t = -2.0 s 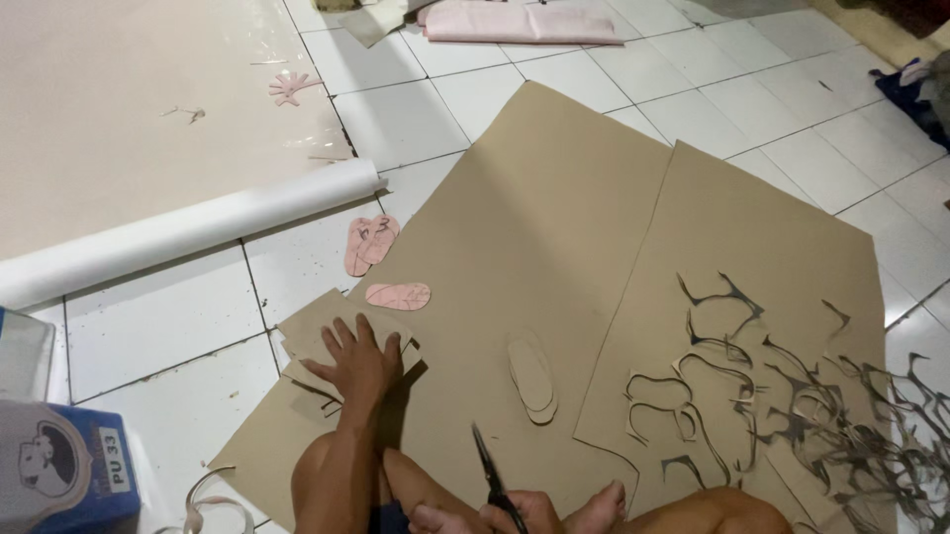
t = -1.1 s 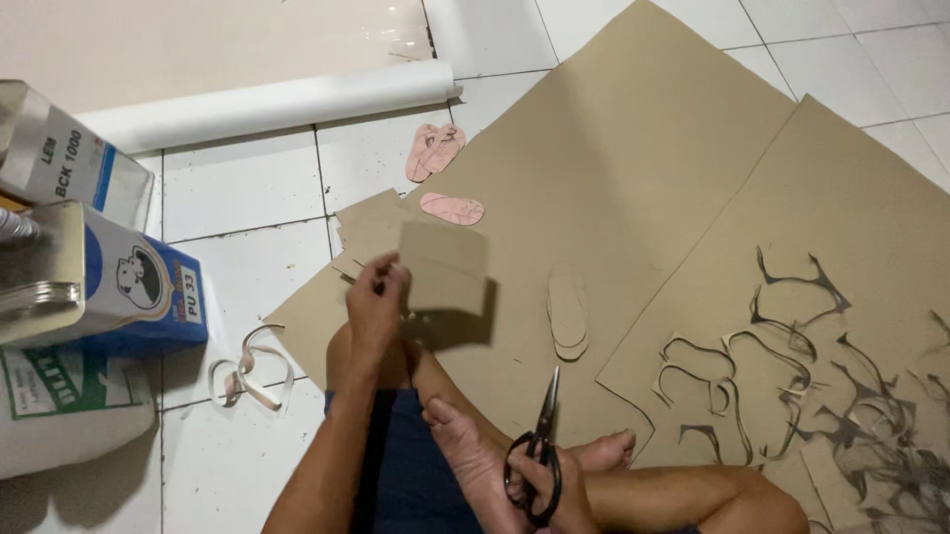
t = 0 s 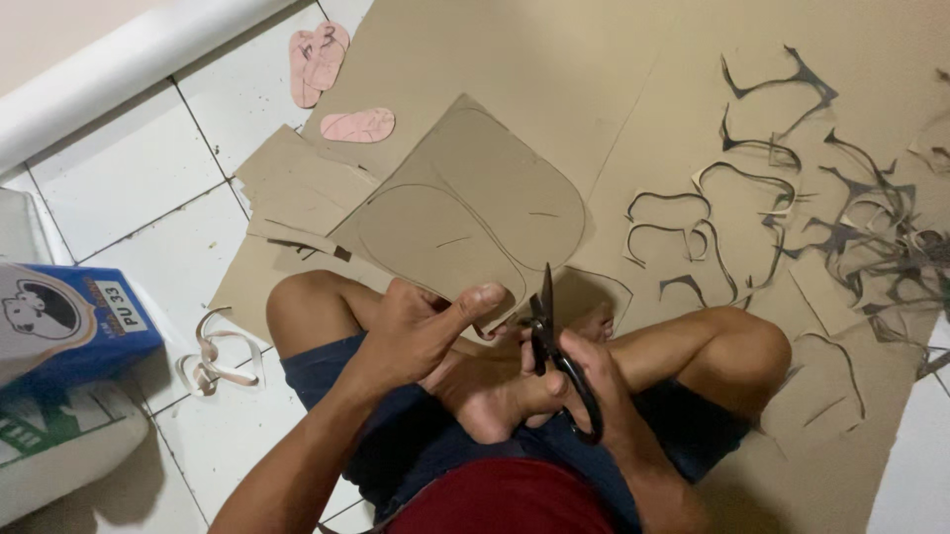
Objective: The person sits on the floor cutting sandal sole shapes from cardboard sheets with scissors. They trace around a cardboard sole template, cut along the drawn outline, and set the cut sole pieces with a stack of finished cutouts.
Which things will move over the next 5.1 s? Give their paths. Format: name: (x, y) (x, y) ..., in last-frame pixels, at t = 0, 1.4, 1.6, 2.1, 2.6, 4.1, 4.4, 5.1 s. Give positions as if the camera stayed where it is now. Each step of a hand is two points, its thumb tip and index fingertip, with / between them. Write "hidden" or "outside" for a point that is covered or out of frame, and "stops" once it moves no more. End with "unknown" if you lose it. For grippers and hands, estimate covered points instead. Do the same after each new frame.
black-handled scissors: (549, 341) (573, 401) (566, 390) (581, 374) (583, 390) (566, 401) (577, 374) (571, 389)
cardboard piece with traced outlines: (475, 215) (518, 288) (516, 286) (551, 300) (575, 308) (575, 366) (589, 337) (497, 300)
tan sole cutout with gray back: (442, 249) (483, 328) (477, 321) (511, 353) (514, 375) (466, 416) (475, 349) (458, 374)
left hand: (493, 286)/(502, 289) (496, 328)/(505, 352) (488, 320)/(499, 344) (483, 312)/(471, 372) (493, 327)/(492, 367) (507, 362)/(450, 390) (519, 340)/(543, 301) (500, 344)/(562, 316)
right hand: (549, 378)/(524, 345) (538, 404)/(564, 406) (549, 418)/(552, 411) (567, 386)/(557, 383) (564, 387)/(563, 386) (545, 435)/(546, 400) (548, 420)/(546, 384) (562, 427)/(540, 388)

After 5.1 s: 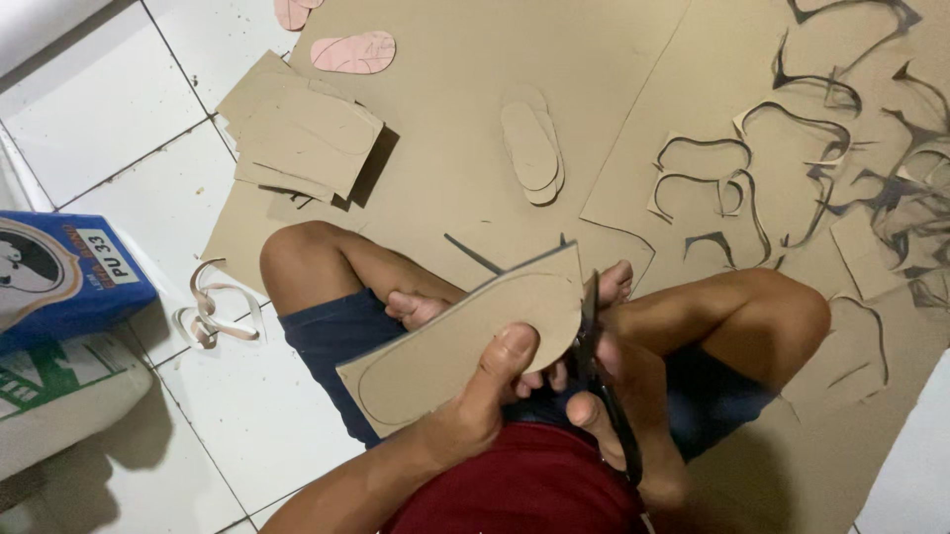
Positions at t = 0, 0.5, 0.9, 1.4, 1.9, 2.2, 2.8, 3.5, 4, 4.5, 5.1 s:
black-handled scissors: (589, 360) (593, 359) (593, 361) (585, 361) (584, 373) (577, 379) (592, 390) (602, 387) (596, 386) (589, 384) (583, 378)
cardboard piece with traced outlines: (512, 264) (521, 267) (508, 257) (538, 238) (551, 271) (540, 262) (533, 263) (523, 265) (526, 274) (526, 280) (524, 292)
tan sole cutout with gray back: (468, 346) (467, 330) (458, 315) (463, 280) (474, 293) (476, 291) (518, 337) (545, 376) (545, 397) (523, 417) (483, 418)
left hand: (516, 315)/(585, 283) (519, 321)/(558, 329) (507, 324)/(545, 329) (466, 280)/(476, 285) (486, 293)/(492, 298) (493, 296)/(504, 292) (524, 329)/(535, 344) (540, 322)/(595, 293) (545, 329)/(598, 301) (538, 353)/(580, 333) (514, 349)/(528, 363)
right hand: (580, 404)/(554, 356) (590, 404)/(567, 363) (596, 411)/(567, 364) (576, 409)/(566, 385) (560, 417)/(550, 376) (555, 424)/(553, 390) (557, 404)/(549, 355) (568, 397)/(569, 385) (568, 403)/(563, 388) (562, 409)/(551, 364) (566, 421)/(566, 393)

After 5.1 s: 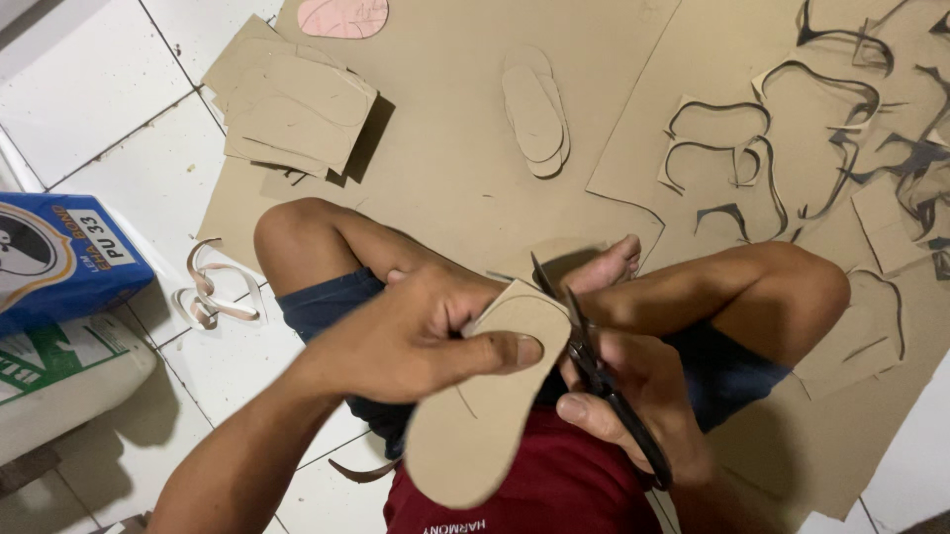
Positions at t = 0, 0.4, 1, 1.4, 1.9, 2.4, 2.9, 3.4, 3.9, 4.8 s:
black-handled scissors: (586, 359) (585, 342) (597, 343) (590, 347) (584, 351) (578, 357) (617, 342) (608, 321) (611, 360) (628, 297)
cardboard piece with traced outlines: (522, 273) (526, 210) (524, 251) (518, 255) (537, 245) (537, 247) (499, 213) stops
tan sole cutout with gray back: (482, 400) (460, 307) (466, 337) (455, 325) (444, 285) (447, 280) (512, 324) (532, 283) (552, 289) (550, 284)
left hand: (514, 331)/(530, 344) (530, 296)/(604, 267) (530, 312)/(588, 275) (531, 329)/(571, 346) (517, 310)/(541, 319) (505, 325)/(508, 325) (520, 288)/(536, 245) (510, 290)/(530, 270) (530, 289)/(558, 272) (532, 309)/(515, 227)
right hand: (568, 402)/(568, 373) (569, 387)/(553, 328) (589, 408)/(566, 350) (594, 410)/(561, 355) (594, 413)/(565, 366) (572, 420)/(552, 365) (589, 392)/(571, 356) (577, 345)/(578, 349) (577, 337)/(579, 340) (588, 333)/(559, 312)

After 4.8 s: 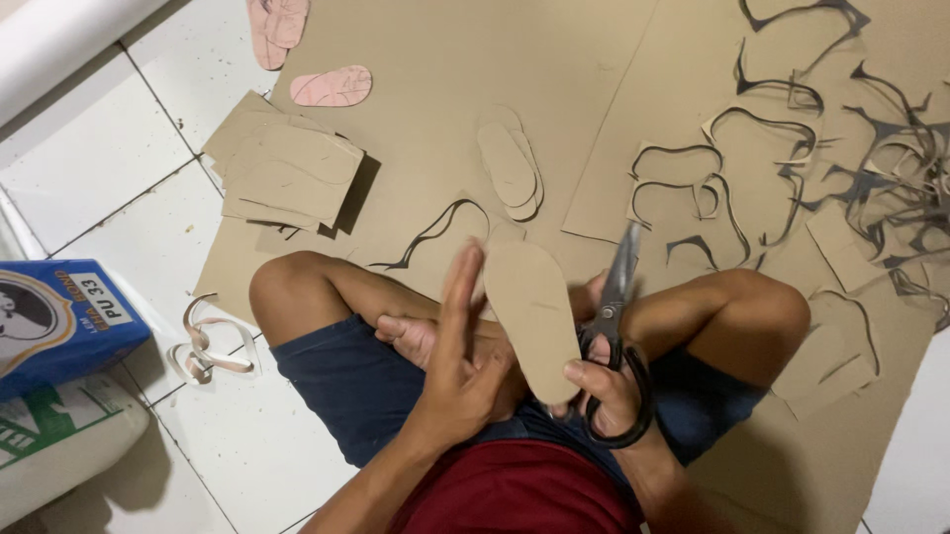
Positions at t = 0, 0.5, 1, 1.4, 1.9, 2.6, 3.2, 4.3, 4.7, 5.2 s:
black-handled scissors: (609, 326) (593, 330) (571, 324) (572, 326) (599, 324) (641, 318) (588, 252) (569, 288) stops
cardboard piece with traced outlines: (475, 245) (475, 245) (475, 245) (475, 245) (475, 245) (475, 245) (475, 245) (517, 266) (518, 268) (508, 262)
tan sole cutout with gray back: (534, 319) (538, 313) (547, 329) (589, 338) (535, 297) (579, 272) (491, 170) stops
left hand: (516, 343)/(495, 267) (512, 336)/(512, 292) (538, 337)/(520, 265) (559, 353)/(558, 309) (528, 322)/(526, 300) (520, 310)/(531, 308) (517, 299)/(522, 293) (522, 289)/(514, 275) (517, 289)/(520, 286) (507, 271)/(513, 270)
right hand: (574, 363)/(545, 345) (575, 344)/(550, 356) (566, 363)/(550, 377) (565, 346)/(541, 345) (583, 335)/(556, 354) (598, 327)/(598, 318) (566, 255)/(569, 266) (542, 299)/(549, 295) stops

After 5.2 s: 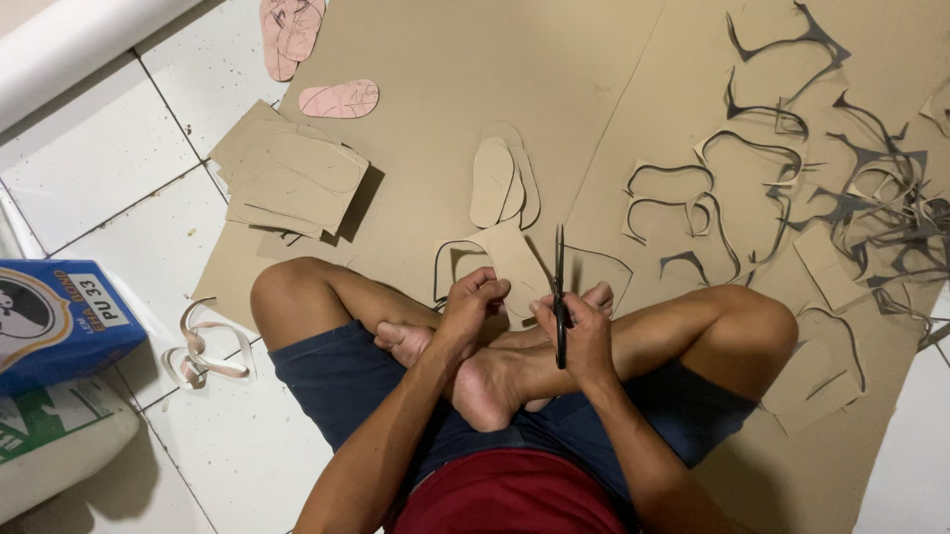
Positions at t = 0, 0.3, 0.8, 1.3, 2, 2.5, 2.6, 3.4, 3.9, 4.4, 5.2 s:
black-handled scissors: (560, 300) (556, 301) (558, 299) (551, 298) (546, 297) (545, 297) (544, 298) (543, 299) (541, 303) (545, 296) (531, 299)
cardboard piece with traced outlines: (512, 267) (513, 266) (514, 267) (517, 268) (518, 266) (517, 267) (517, 268) (517, 269) (518, 270) (520, 273) (501, 318)
left hand: (504, 283)/(510, 282) (503, 278)/(506, 283) (506, 276)/(505, 285) (508, 277)/(505, 288) (509, 279)/(505, 290) (512, 281)/(511, 290) (512, 281)/(511, 291) (510, 280)/(508, 293) (510, 277)/(507, 289) (504, 274)/(507, 283) (485, 337)/(503, 323)
right hand: (535, 305)/(546, 304) (531, 308)/(544, 306) (533, 305)/(546, 305) (528, 305)/(542, 305) (525, 306)/(539, 306) (523, 306)/(539, 310) (522, 306)/(539, 310) (521, 309)/(537, 311) (521, 309)/(537, 310) (519, 302)/(535, 303) (521, 312)/(529, 313)

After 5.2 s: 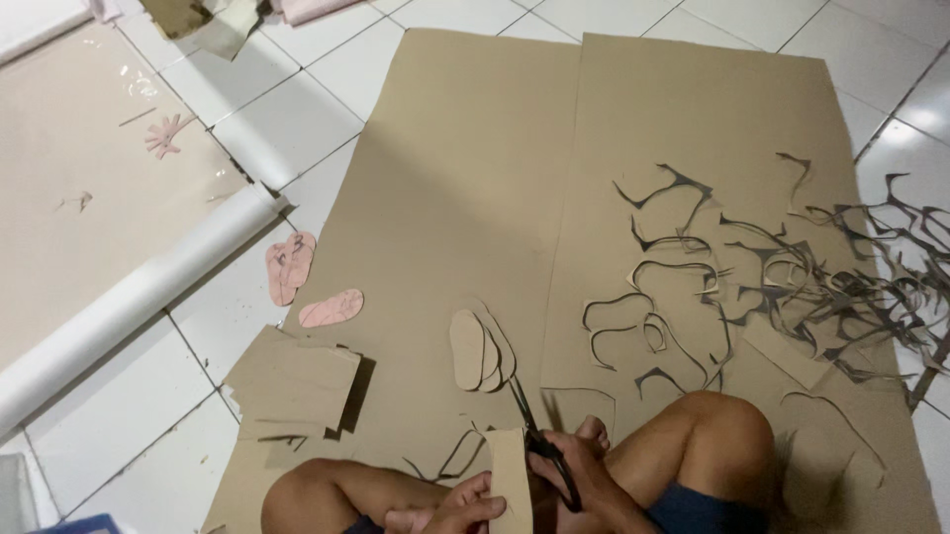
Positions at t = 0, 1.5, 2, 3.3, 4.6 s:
black-handled scissors: (537, 442) (544, 442) hidden (591, 533) (577, 519)
cardboard piece with traced outlines: (508, 472) (447, 409) (529, 487) outside outside
left hand: (503, 495)/(517, 474) (442, 412)/(439, 383) (495, 447)/(511, 446) (515, 500)/outside (468, 449)/(459, 468)
right hand: (532, 458)/(540, 457) (544, 466)/(525, 474) (568, 509)/(546, 487) outside/(559, 518) outside

